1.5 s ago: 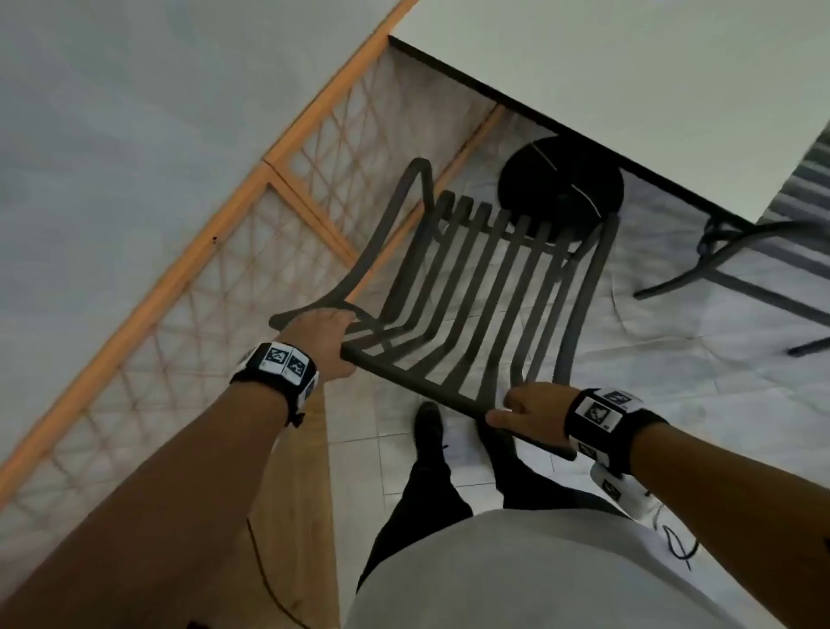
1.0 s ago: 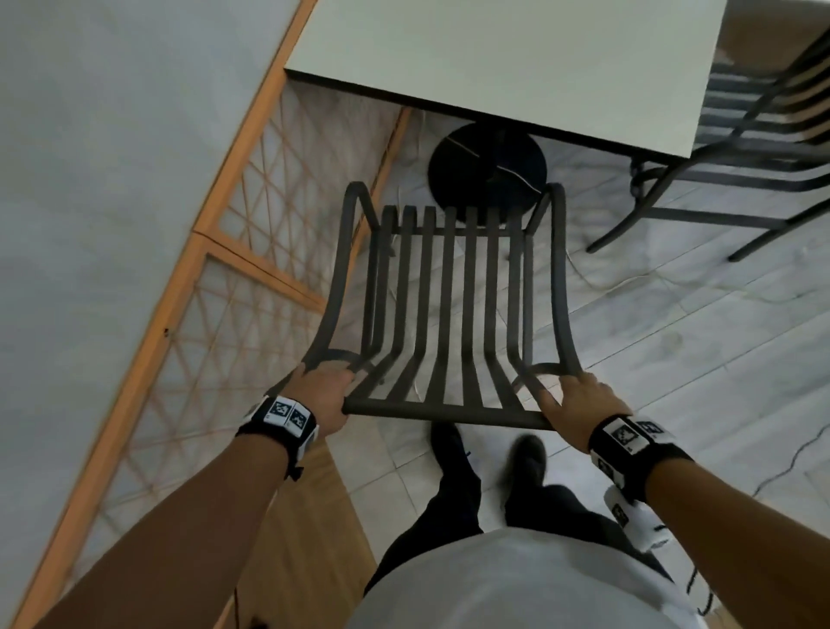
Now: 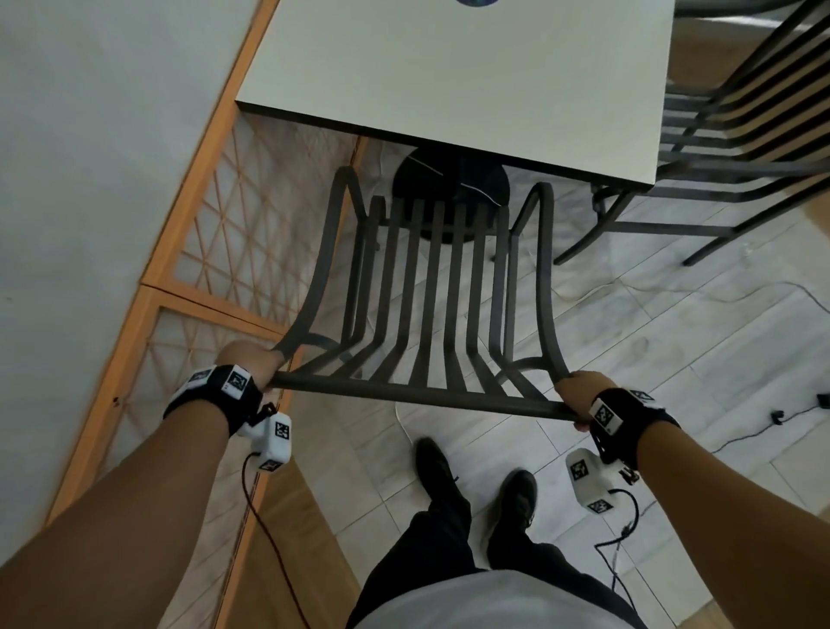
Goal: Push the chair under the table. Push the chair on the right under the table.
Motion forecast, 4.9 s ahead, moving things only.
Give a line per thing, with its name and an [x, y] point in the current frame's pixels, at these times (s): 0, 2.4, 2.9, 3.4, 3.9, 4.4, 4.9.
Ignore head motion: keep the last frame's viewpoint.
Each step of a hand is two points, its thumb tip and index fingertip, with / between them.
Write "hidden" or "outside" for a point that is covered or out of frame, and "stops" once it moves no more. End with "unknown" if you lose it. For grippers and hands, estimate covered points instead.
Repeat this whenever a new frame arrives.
dark slatted metal armchair: [733, 143] [733, 143] [733, 143] [733, 143] [733, 143] [733, 143] outside

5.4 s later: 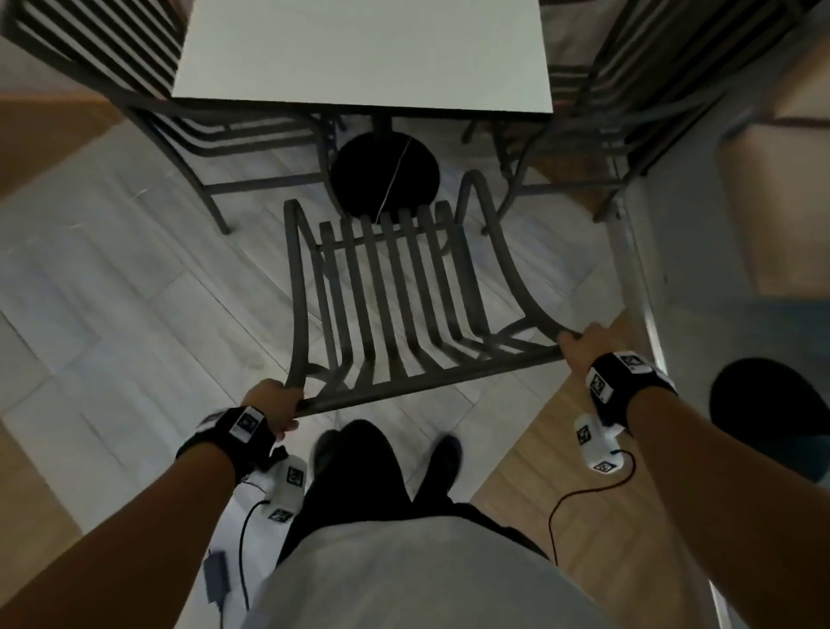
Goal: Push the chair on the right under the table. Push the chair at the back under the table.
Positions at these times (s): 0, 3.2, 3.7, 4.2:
dark slatted metal armchair: [409, 311] [519, 167] stops

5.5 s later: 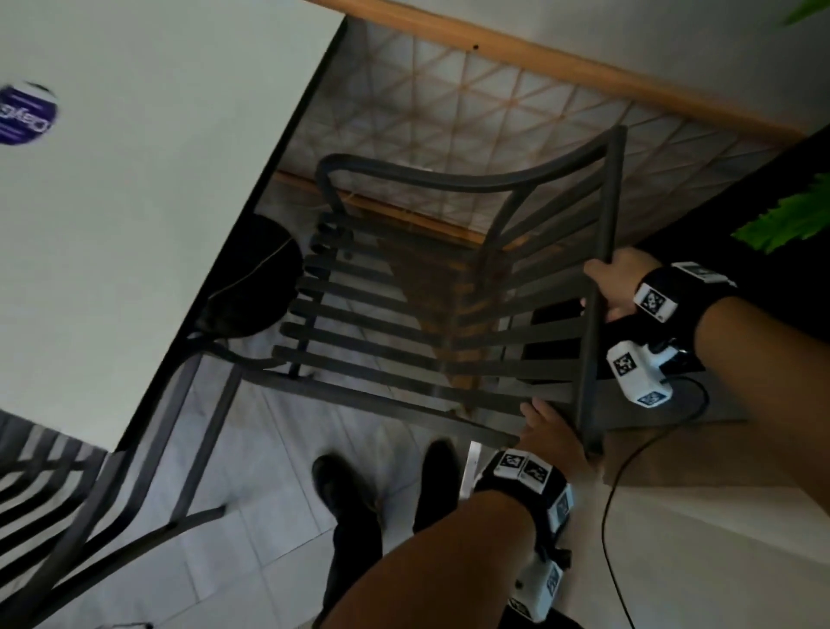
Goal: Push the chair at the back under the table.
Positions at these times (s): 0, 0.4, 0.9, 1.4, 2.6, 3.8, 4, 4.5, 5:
dark slatted metal armchair: [447, 305] [420, 287] [406, 282] [393, 290] [416, 254] [390, 238] [387, 240] [389, 242] [394, 259]
left hand: [602, 458]/[533, 400] [541, 426]/[502, 365] [516, 418]/[496, 356] [425, 423]/[422, 420] [515, 372]/[511, 371] [442, 353]/[444, 357] [435, 363]/[439, 369] [430, 348]/[435, 369] [317, 454]/[298, 459]
right hand: [583, 268]/[589, 280] [545, 243]/[550, 262] [522, 250]/[527, 263] [538, 262]/[557, 277] [547, 168]/[567, 178] [490, 145]/[514, 159] [493, 153]/[513, 154] [484, 149]/[505, 169] [526, 341]/[534, 348]

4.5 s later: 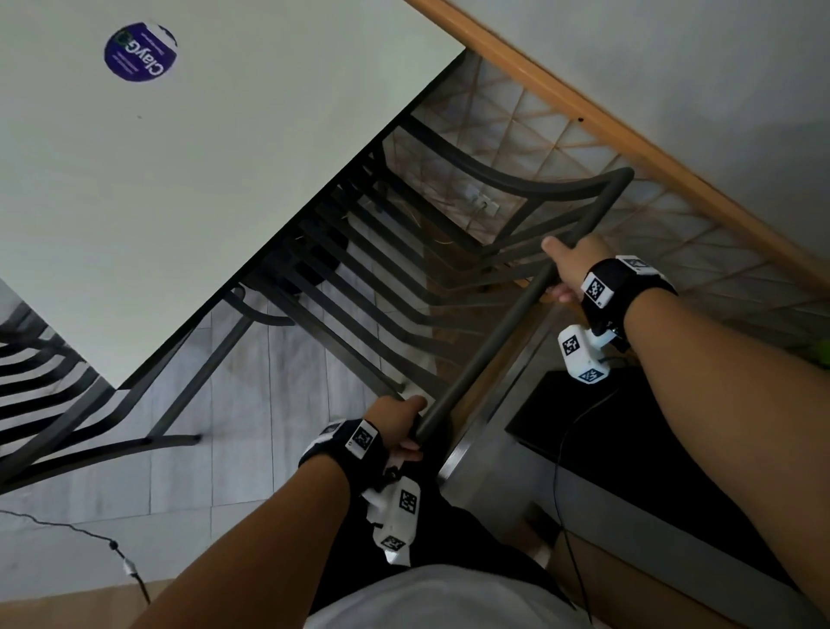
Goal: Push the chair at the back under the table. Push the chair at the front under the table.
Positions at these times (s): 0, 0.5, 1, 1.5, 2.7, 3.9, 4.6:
dark slatted metal armchair: [52, 409] [52, 409] [52, 409] [52, 409] [52, 409] outside [26, 346]
dark slatted metal armchair: [428, 279] [423, 303] stops
left hand: [425, 401]/[423, 421] [288, 459]/[271, 453] outside outside outside outside outside
right hand: [547, 234]/[562, 256] [518, 429]/[524, 438] [416, 525]/[432, 523] [210, 603]/[232, 589] outside outside outside

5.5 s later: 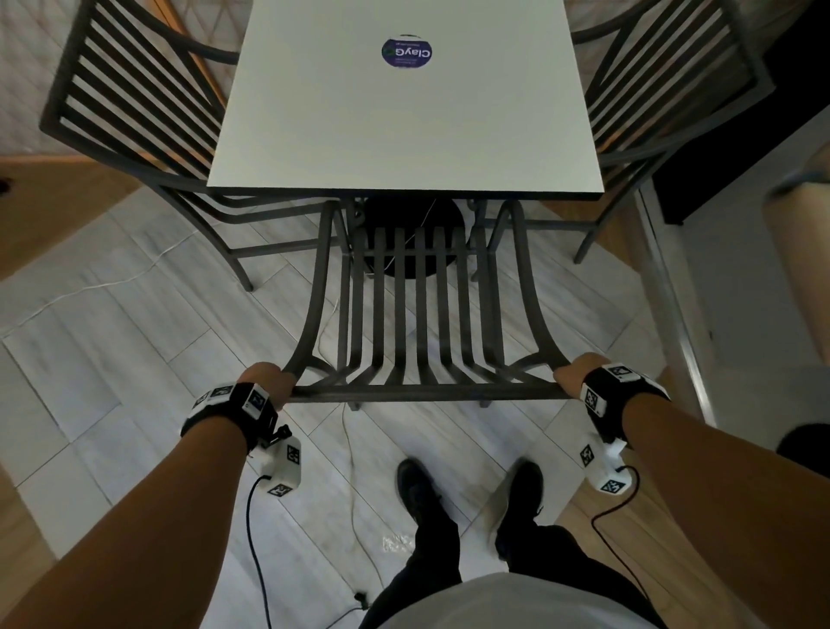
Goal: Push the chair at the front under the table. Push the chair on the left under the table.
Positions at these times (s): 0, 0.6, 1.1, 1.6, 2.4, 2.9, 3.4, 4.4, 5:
dark slatted metal armchair: [169, 123] [169, 123] [169, 123] [169, 123] [169, 123] [169, 123] [169, 123] [182, 90] [174, 89]
dark slatted metal armchair: [418, 331] [428, 314] stops

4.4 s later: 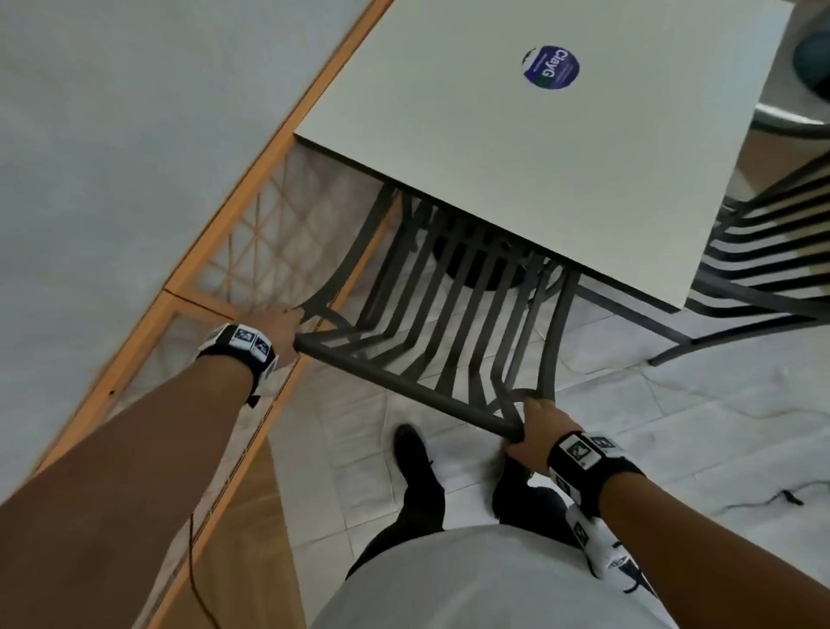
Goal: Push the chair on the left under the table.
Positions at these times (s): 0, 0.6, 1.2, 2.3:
left hand: [290, 344]/[305, 318] [280, 348]/[288, 351] [258, 336]/[264, 333] [274, 311]/[284, 302]
right hand: [505, 448]/[520, 409] [521, 458]/[541, 450] [486, 465]/[508, 464] [498, 431]/[519, 425]

